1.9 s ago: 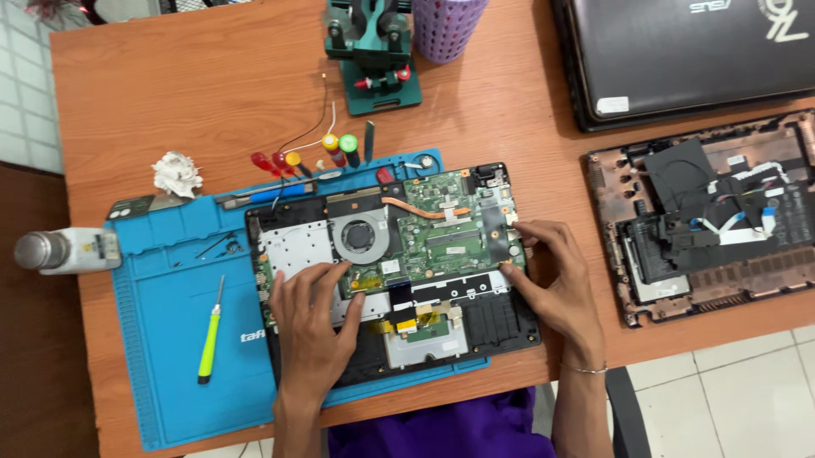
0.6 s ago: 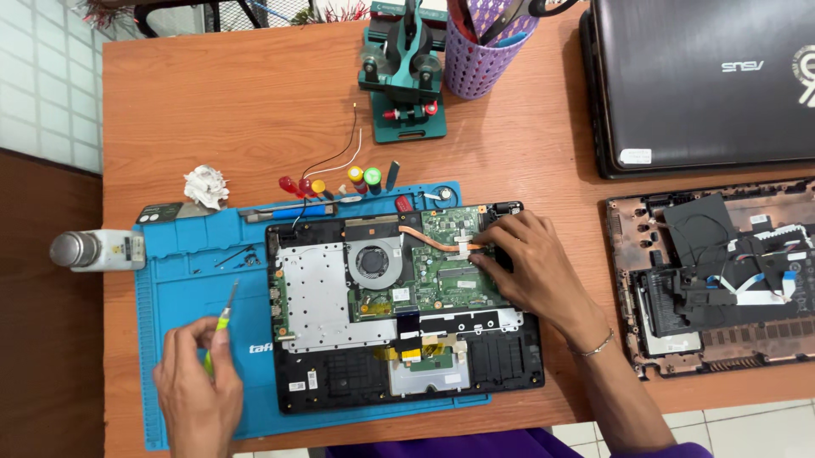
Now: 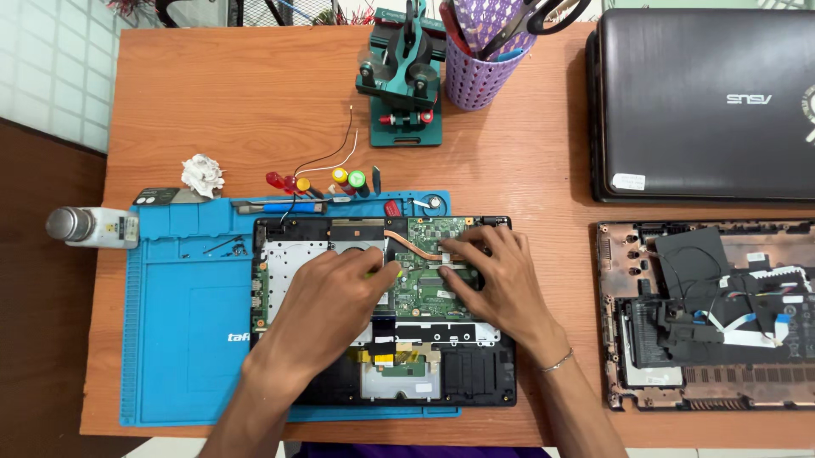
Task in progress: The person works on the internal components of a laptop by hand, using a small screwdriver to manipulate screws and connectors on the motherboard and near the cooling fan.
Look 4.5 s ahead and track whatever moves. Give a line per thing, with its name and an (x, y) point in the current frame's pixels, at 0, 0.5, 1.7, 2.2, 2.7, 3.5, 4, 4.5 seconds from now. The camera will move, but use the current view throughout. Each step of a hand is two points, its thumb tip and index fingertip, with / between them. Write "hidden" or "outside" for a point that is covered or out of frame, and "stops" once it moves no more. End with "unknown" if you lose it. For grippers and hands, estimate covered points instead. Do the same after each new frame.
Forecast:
left hand: (369, 285)/(390, 271) (390, 284)/(402, 276) (406, 284)/(412, 277) (399, 283)/(405, 276) (395, 281)/(408, 269) (433, 274)/(440, 273) (433, 274)/(442, 258) (422, 277)/(435, 254)

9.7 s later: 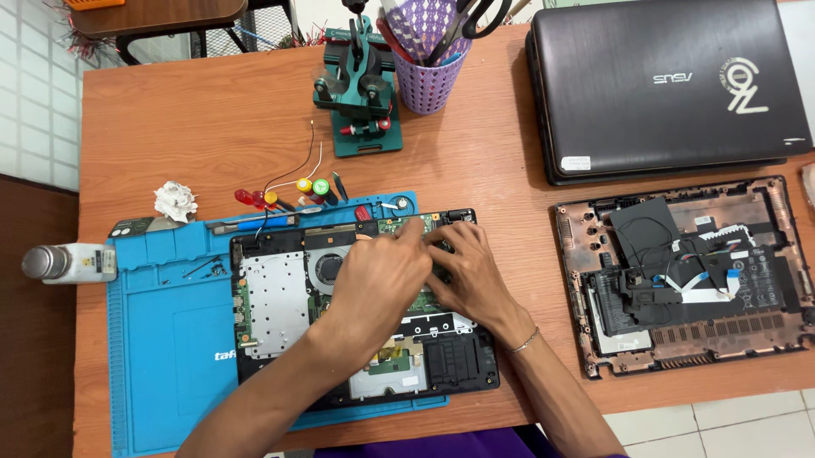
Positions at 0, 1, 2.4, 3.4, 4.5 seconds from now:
small lime-green screwdriver: hidden hidden hidden (364, 272) (185, 354)
left hand: (397, 271)/(402, 257) (389, 277)/(397, 257) (378, 269)/(371, 258) (367, 275)/(355, 263) (180, 360)/(180, 363)
right hand: (423, 274)/(420, 252) (424, 272)/(420, 257) (415, 274)/(411, 260) (409, 279)/(408, 263) (273, 303)/(271, 295)

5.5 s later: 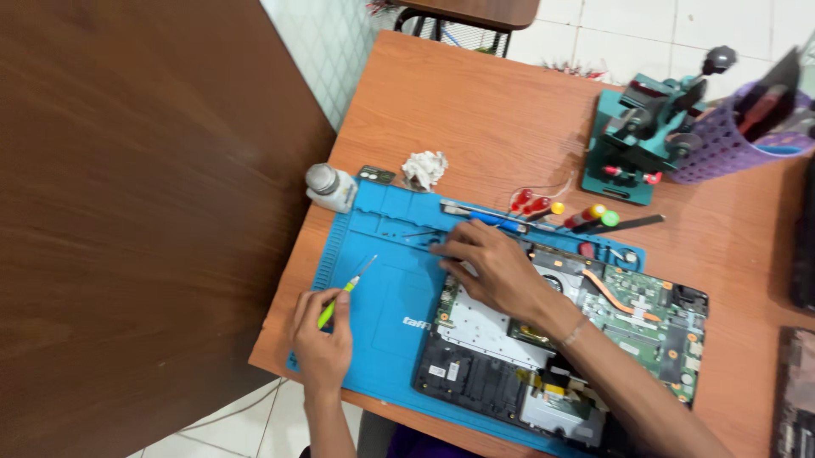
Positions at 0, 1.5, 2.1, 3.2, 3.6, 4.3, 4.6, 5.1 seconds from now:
small lime-green screwdriver: (345, 293) (328, 281) (323, 279) (323, 279) (337, 273) stops
left hand: (345, 295)/(340, 295) (327, 284)/(329, 282) (322, 285)/(323, 281) (317, 288)/(320, 279) (336, 278)/(335, 271) stops
right hand: (445, 269)/(436, 255) (399, 238)/(398, 231) (433, 236)/(408, 220) (456, 250)/(452, 236) (414, 255)/(395, 232) (418, 262)/(384, 230) (439, 268)/(410, 234) (451, 278)/(422, 241)

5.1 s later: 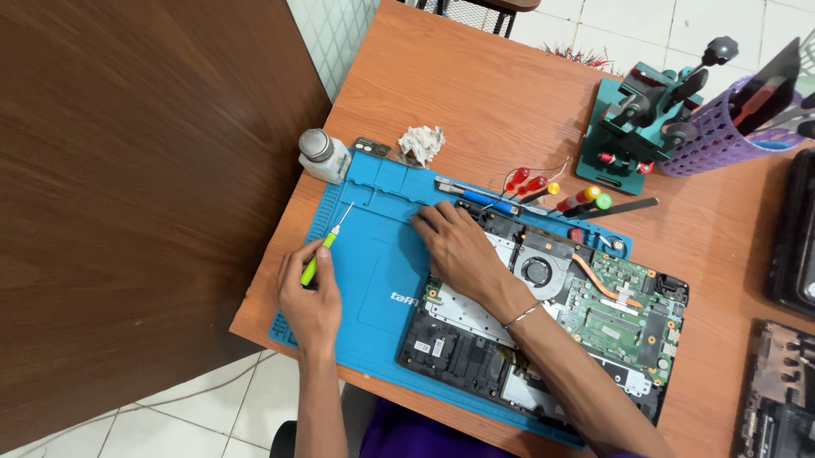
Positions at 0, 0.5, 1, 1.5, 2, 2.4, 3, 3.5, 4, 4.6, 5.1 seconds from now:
small lime-green screwdriver: (326, 243) (331, 245) (482, 287) (601, 305) (659, 310) (665, 311) hidden hidden hidden hidden hidden
left hand: (324, 247)/(325, 241) (330, 250)/(330, 243) (484, 285)/(482, 279) (599, 309)/(587, 302) (662, 315)/(654, 305) (664, 316)/(658, 308) (705, 328)/(717, 321) (715, 333)/(722, 330) (700, 326)/(703, 317) (706, 330)/(724, 314) (684, 324)/(693, 312)
right hand: (442, 257)/(416, 218) (464, 255)/(453, 231) (609, 309)/(610, 297) (654, 327)/(656, 309) (668, 329)/(671, 314) (677, 327)/(680, 308) (678, 333)/(685, 311) (695, 331)/(710, 306) (688, 321)/(706, 307) (693, 322)/(712, 299) (669, 338)/(681, 318)

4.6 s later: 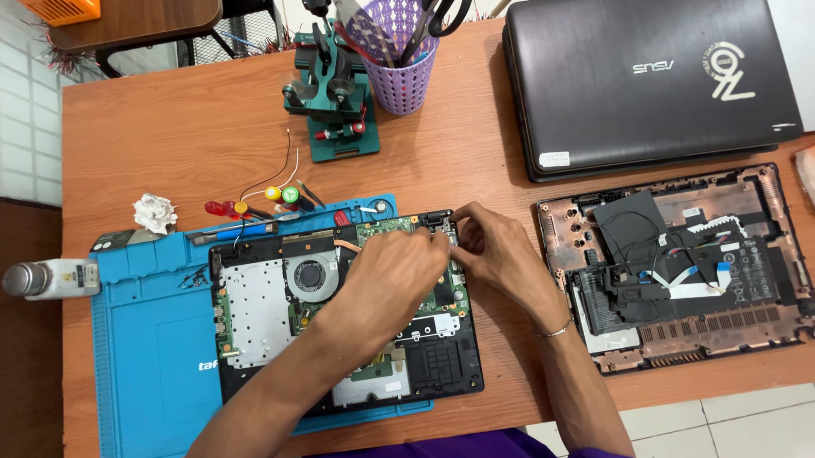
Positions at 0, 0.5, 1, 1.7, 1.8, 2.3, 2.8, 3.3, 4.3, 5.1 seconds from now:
left hand: (428, 265)/(435, 242) (414, 268)/(419, 251) (405, 275)/(415, 257) (405, 268)/(410, 255) (403, 267)/(408, 254) (402, 266)/(407, 254) (404, 254)/(403, 250) (399, 258)/(401, 253) (380, 287)/(399, 260) (399, 268)/(387, 257)
right hand: (448, 250)/(455, 220) (440, 273)/(437, 252) (439, 274)/(434, 254) (438, 271)/(432, 251) (439, 270)/(434, 254) (439, 274)/(430, 251) (436, 271)/(432, 256) (435, 270)/(433, 256) (434, 273)/(427, 257) (426, 274)/(423, 265)

